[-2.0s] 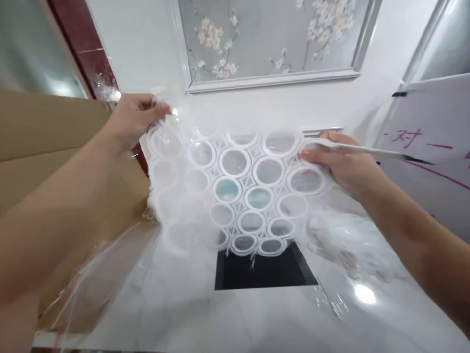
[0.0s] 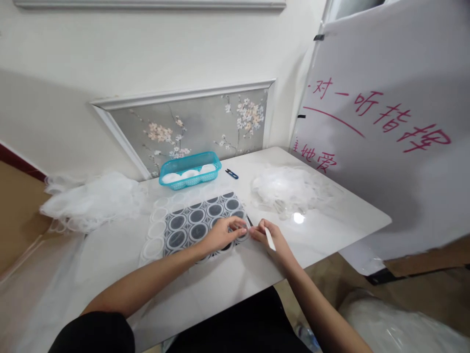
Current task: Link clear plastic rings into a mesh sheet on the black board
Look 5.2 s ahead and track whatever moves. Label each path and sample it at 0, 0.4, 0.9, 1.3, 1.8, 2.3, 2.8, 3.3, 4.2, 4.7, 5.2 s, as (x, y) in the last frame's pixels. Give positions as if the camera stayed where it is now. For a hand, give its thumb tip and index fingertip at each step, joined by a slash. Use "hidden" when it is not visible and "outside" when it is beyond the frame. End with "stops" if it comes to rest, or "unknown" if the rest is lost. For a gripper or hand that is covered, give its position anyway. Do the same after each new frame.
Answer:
white-handled pick tool: (269, 238) (268, 240) (264, 243) (271, 243) (265, 242) (260, 240) (277, 240) (278, 231) (272, 110) (279, 224) (224, 185)
translucent mesh sheet of rings: (198, 226) (199, 225) (198, 224) (206, 224) (204, 220) (203, 216) (211, 224) (205, 224) (159, 160) (194, 241) (204, 237)
left hand: (247, 232)/(247, 228) (252, 235)/(249, 229) (244, 229)/(244, 229) (152, 186)/(148, 188) unknown
right hand: (249, 230)/(264, 233) (248, 231)/(264, 231) (253, 232)/(265, 232) (264, 236)/(273, 235) unknown

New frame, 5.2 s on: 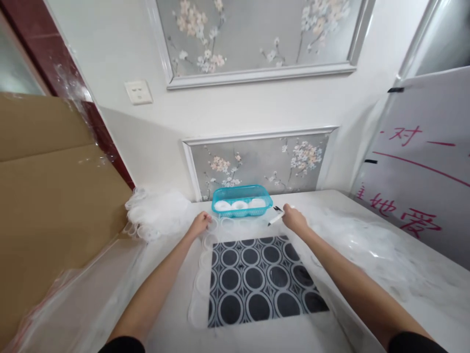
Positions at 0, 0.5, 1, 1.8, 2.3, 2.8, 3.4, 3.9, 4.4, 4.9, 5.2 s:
white-handled pick tool: (277, 218) (271, 212) (237, 278) (238, 282) hidden hidden (233, 273) (235, 317) (254, 247) (270, 261) (272, 271)
translucent mesh sheet of rings: (253, 275) (251, 256) (255, 266) stops
left hand: (214, 215)/(212, 217) (213, 211)/(210, 211) (209, 328)/(220, 315) (210, 331)/(220, 315) (209, 329)/(219, 314) (209, 328)/(220, 314) (211, 331)/(220, 318) (212, 327)/(221, 314) (218, 327)/(222, 318) (231, 288)/(233, 284) (234, 291)/(239, 290)
right hand: (285, 214)/(283, 211) (278, 207)/(281, 205) (214, 282)/(219, 288) (219, 281)/(228, 278) unknown

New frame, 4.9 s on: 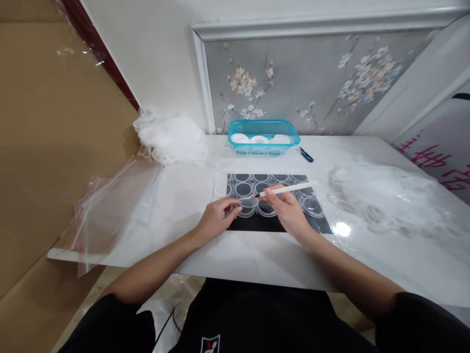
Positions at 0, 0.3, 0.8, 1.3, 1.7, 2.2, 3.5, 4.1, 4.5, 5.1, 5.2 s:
white-handled pick tool: (285, 189) (288, 197) (285, 217) (279, 220) (287, 219) (426, 174) (295, 205) (269, 193) (267, 196) (263, 230) (258, 223)
clear plastic ring: (246, 206) (247, 207) (246, 208) (245, 210) (245, 208) (248, 218) (258, 216) hidden hidden hidden hidden
left hand: (241, 207)/(242, 205) (245, 209)/(247, 210) (245, 207)/(246, 212) (244, 208)/(244, 215) (242, 211)/(243, 215) (235, 225)/(235, 225) (240, 204)/(237, 207) (244, 236)/(249, 233) (244, 233)/(248, 226) stops
right hand: (267, 190)/(267, 193) (264, 197)/(260, 199) (255, 211)/(248, 210) (253, 213)/(244, 212) (267, 199)/(257, 199) (389, 176)/(389, 172) (285, 199)/(272, 213) (251, 201)/(250, 202) (249, 205)/(248, 207) (248, 219)/(243, 222) (251, 208)/(246, 210)

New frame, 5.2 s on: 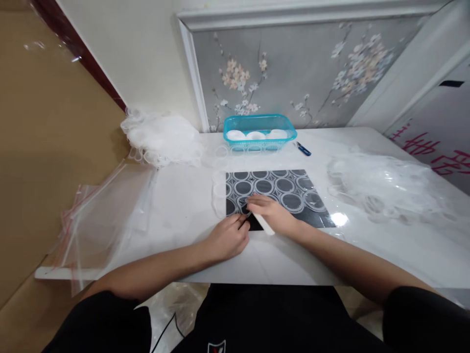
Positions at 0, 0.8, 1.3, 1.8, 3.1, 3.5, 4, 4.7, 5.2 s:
white-handled pick tool: (261, 222) (296, 200) (294, 200) (310, 184) (312, 217) (357, 190) (347, 196) (335, 214) outside
left hand: (247, 233)/(249, 225) (267, 239)/(269, 224) (267, 239)/(270, 223) (262, 236)/(267, 226) (287, 231)/(291, 221) (290, 226)/(296, 217) (308, 223)/(313, 212) (306, 223)/(314, 214) (304, 219)/(312, 213)
right hand: (254, 207)/(248, 209) (275, 203)/(274, 207) (275, 206)/(273, 209) (294, 180)/(287, 181) (298, 202)/(292, 205) (334, 184)/(325, 186) (327, 196)/(321, 206) (321, 208)/(312, 208) (432, 133)/(434, 142)

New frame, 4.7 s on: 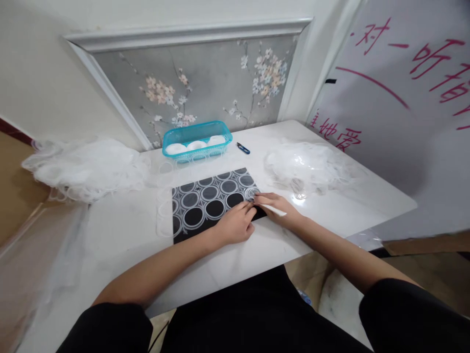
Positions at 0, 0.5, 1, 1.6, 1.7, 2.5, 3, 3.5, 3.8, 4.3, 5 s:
white-handled pick tool: (269, 208) (333, 139) (356, 126) (210, 204) (192, 212) (213, 209) (214, 211) (215, 196) (241, 184) (210, 154) (240, 184)
clear plastic ring: hidden hidden hidden hidden hidden hidden hidden (191, 221) (194, 215) (203, 211) (225, 202)
left hand: (251, 223)/(257, 212) (248, 220)/(254, 212) (240, 231)/(250, 220) (191, 275)/(193, 260) (185, 271)/(185, 256) (200, 256)/(202, 242) (200, 257)/(202, 242) (196, 254)/(197, 249) (197, 247)/(198, 244) (193, 236)/(189, 230) (208, 216)/(210, 212)
right hand: (258, 206)/(253, 208) (307, 131)/(313, 136) (326, 142)/(333, 142) (192, 221)/(194, 223) (176, 231)/(176, 232) (195, 226)/(195, 231) (195, 227)/(196, 230) (201, 196)/(195, 197) (218, 189)/(214, 190) (191, 166)/(195, 169) (236, 174)/(216, 187)

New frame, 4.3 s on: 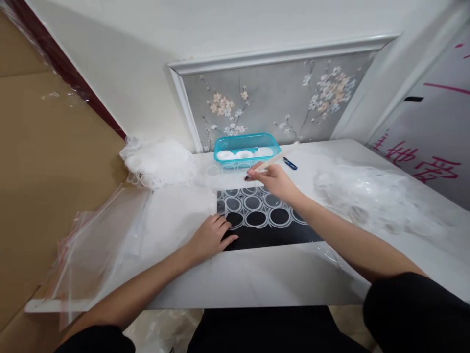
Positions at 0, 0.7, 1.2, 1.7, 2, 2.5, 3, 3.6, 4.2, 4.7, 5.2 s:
white-handled pick tool: (270, 161) (308, 196) (302, 197) (280, 204) (280, 207) (270, 234) (314, 198) (299, 162) (292, 179) (298, 197) (304, 200)
translucent mesh sheet of rings: (254, 203) (255, 200) (255, 200) (255, 200) (255, 200) (255, 200) (258, 199) (262, 196) (263, 203) stops
clear plastic ring: (255, 214) (293, 211) (292, 218) hidden hidden hidden hidden hidden hidden hidden hidden
clear plastic ring: hidden hidden hidden hidden hidden hidden hidden hidden (291, 190) (305, 231) (301, 220)
left hand: (237, 236)/(232, 228) (281, 221)/(282, 218) (261, 219)/(259, 213) (257, 250)/(258, 237) (256, 250)/(258, 238) (255, 252)/(259, 238) (259, 239)/(263, 224) (260, 231)/(248, 231) (262, 209)/(267, 192) (297, 219)/(296, 214) (296, 224)/(292, 229)
right hand: (250, 169)/(251, 172) (304, 185)/(280, 194) (306, 183)/(273, 182) (260, 216)/(260, 217) (261, 218)/(260, 220) (265, 218)/(258, 218) (286, 202)/(281, 205) (278, 165)/(276, 169) (293, 173)/(287, 181) (296, 190)/(288, 197) (301, 195)/(291, 201)

